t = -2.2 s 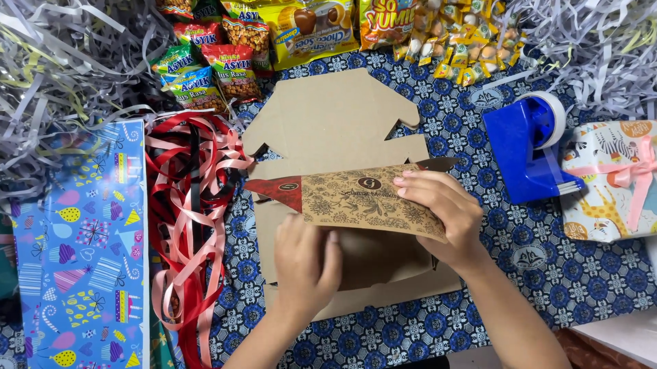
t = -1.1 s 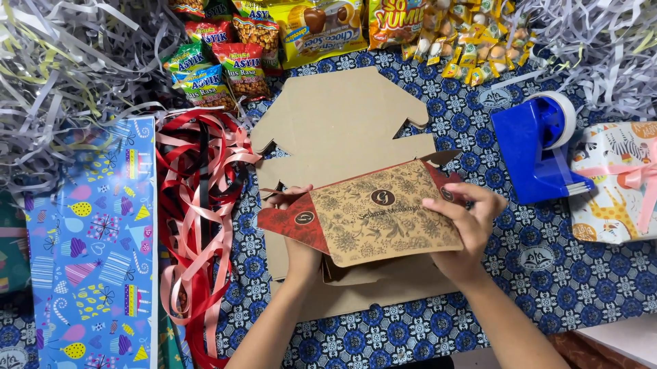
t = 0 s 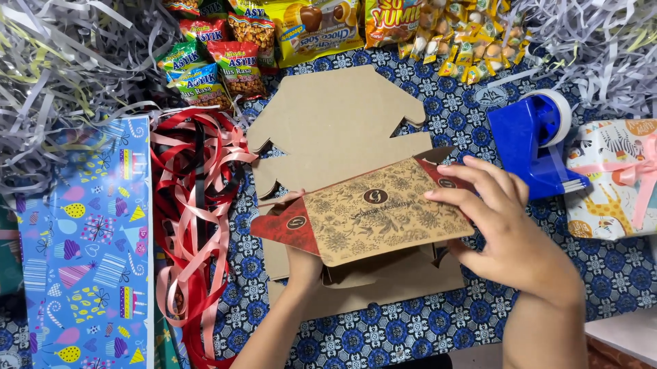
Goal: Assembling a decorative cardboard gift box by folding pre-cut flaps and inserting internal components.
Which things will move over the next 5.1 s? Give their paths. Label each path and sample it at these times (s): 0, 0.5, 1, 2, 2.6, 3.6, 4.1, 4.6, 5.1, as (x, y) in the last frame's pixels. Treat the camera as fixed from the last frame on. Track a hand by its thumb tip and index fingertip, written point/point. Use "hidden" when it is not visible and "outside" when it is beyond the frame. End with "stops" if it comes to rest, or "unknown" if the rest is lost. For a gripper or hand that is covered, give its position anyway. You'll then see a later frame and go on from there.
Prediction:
red and brown floral cardboard gift box: (372, 220) (361, 220) (362, 226) (363, 213) (368, 214) (364, 210) (363, 212) (369, 203) (372, 186)
left hand: (329, 241)/(304, 227) (334, 271)/(312, 242) outside/(299, 297) (376, 248)/(386, 232) (373, 252)/(388, 237) (298, 212)/(300, 202) (299, 212)/(288, 179) (337, 259)/(314, 170) (336, 234)/(317, 173)
right hand: (456, 246)/(429, 197) (401, 238)/(360, 198) (433, 234)/(373, 231) (439, 237)/(373, 215) (439, 237)/(383, 212) (351, 229)/(343, 181) (335, 255)/(322, 189) (391, 172)/(337, 154) (318, 112)/(263, 103)

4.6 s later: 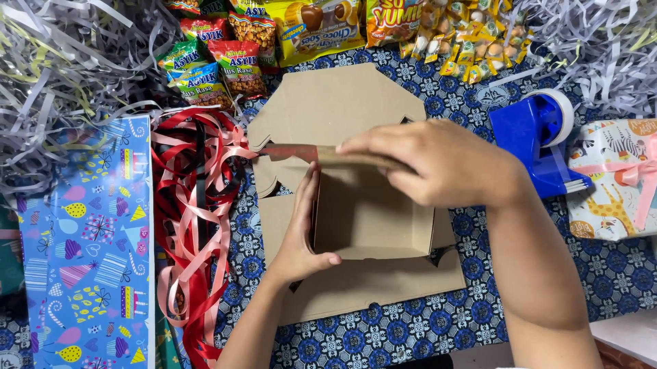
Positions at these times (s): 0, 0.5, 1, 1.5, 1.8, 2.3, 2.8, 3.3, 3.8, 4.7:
red and brown floral cardboard gift box: (372, 203) (374, 185) (368, 178) (371, 173) (370, 174) (371, 167) (370, 152) (364, 154) (364, 162) (365, 167)
left hand: (340, 259)/(317, 170) (338, 234)/(320, 173) (333, 235)/(317, 169) (326, 221)/(310, 180) (335, 219)/(307, 196) (335, 222)/(319, 207) (347, 225)/(307, 207) (318, 215)/(299, 172) (318, 220)/(301, 175) (321, 210)/(307, 178)
right hand: (394, 172)/(340, 153) (321, 111)/(266, 102) (319, 156)/(290, 126) (313, 144)/(311, 155) (321, 157)/(314, 167) (340, 171)/(320, 175) (318, 179)/(307, 182) (299, 168)/(279, 169) (305, 151)/(308, 164) (328, 152)/(309, 167)

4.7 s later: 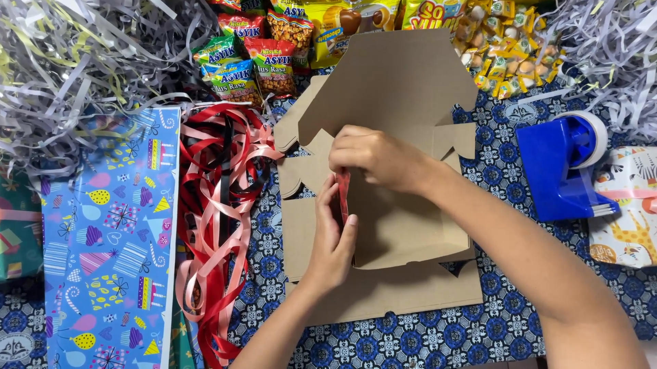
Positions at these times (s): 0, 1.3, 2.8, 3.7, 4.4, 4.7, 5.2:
red and brown floral cardboard gift box: (398, 176) (392, 165) (394, 168) (396, 173) (396, 174) (384, 178) (386, 181)
left hand: (352, 217)/(339, 183) (384, 233)/(352, 187) (353, 218)/(323, 189) (348, 220)/(318, 175) (346, 224)/(322, 170) (362, 222)/(313, 170) (338, 218)/(315, 177)
right hand: (360, 159)/(342, 172) (333, 162)/(341, 175) (333, 173)/(347, 184) (328, 181)/(348, 192) (321, 189)/(344, 194) (335, 186)/(346, 193) (337, 180)/(356, 192)

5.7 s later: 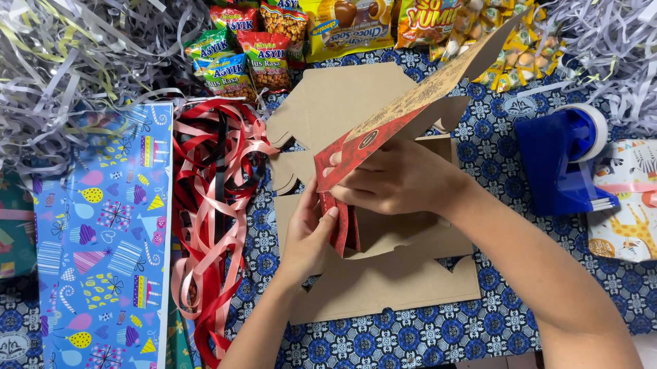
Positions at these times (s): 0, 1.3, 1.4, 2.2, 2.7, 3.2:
red and brown floral cardboard gift box: (386, 176) (381, 175) (366, 170) (372, 173) (380, 180) (389, 188)
left hand: (334, 208)/(317, 168) (315, 207)/(306, 166) (310, 209)/(293, 170) (325, 216)/(291, 182) (318, 211)/(296, 176) (326, 214)/(303, 178)
right hand: (334, 173)/(356, 188) (318, 179)/(335, 200) (319, 182)/(323, 201) (344, 198)/(355, 216) (339, 216)/(346, 223) (328, 208)/(355, 222)

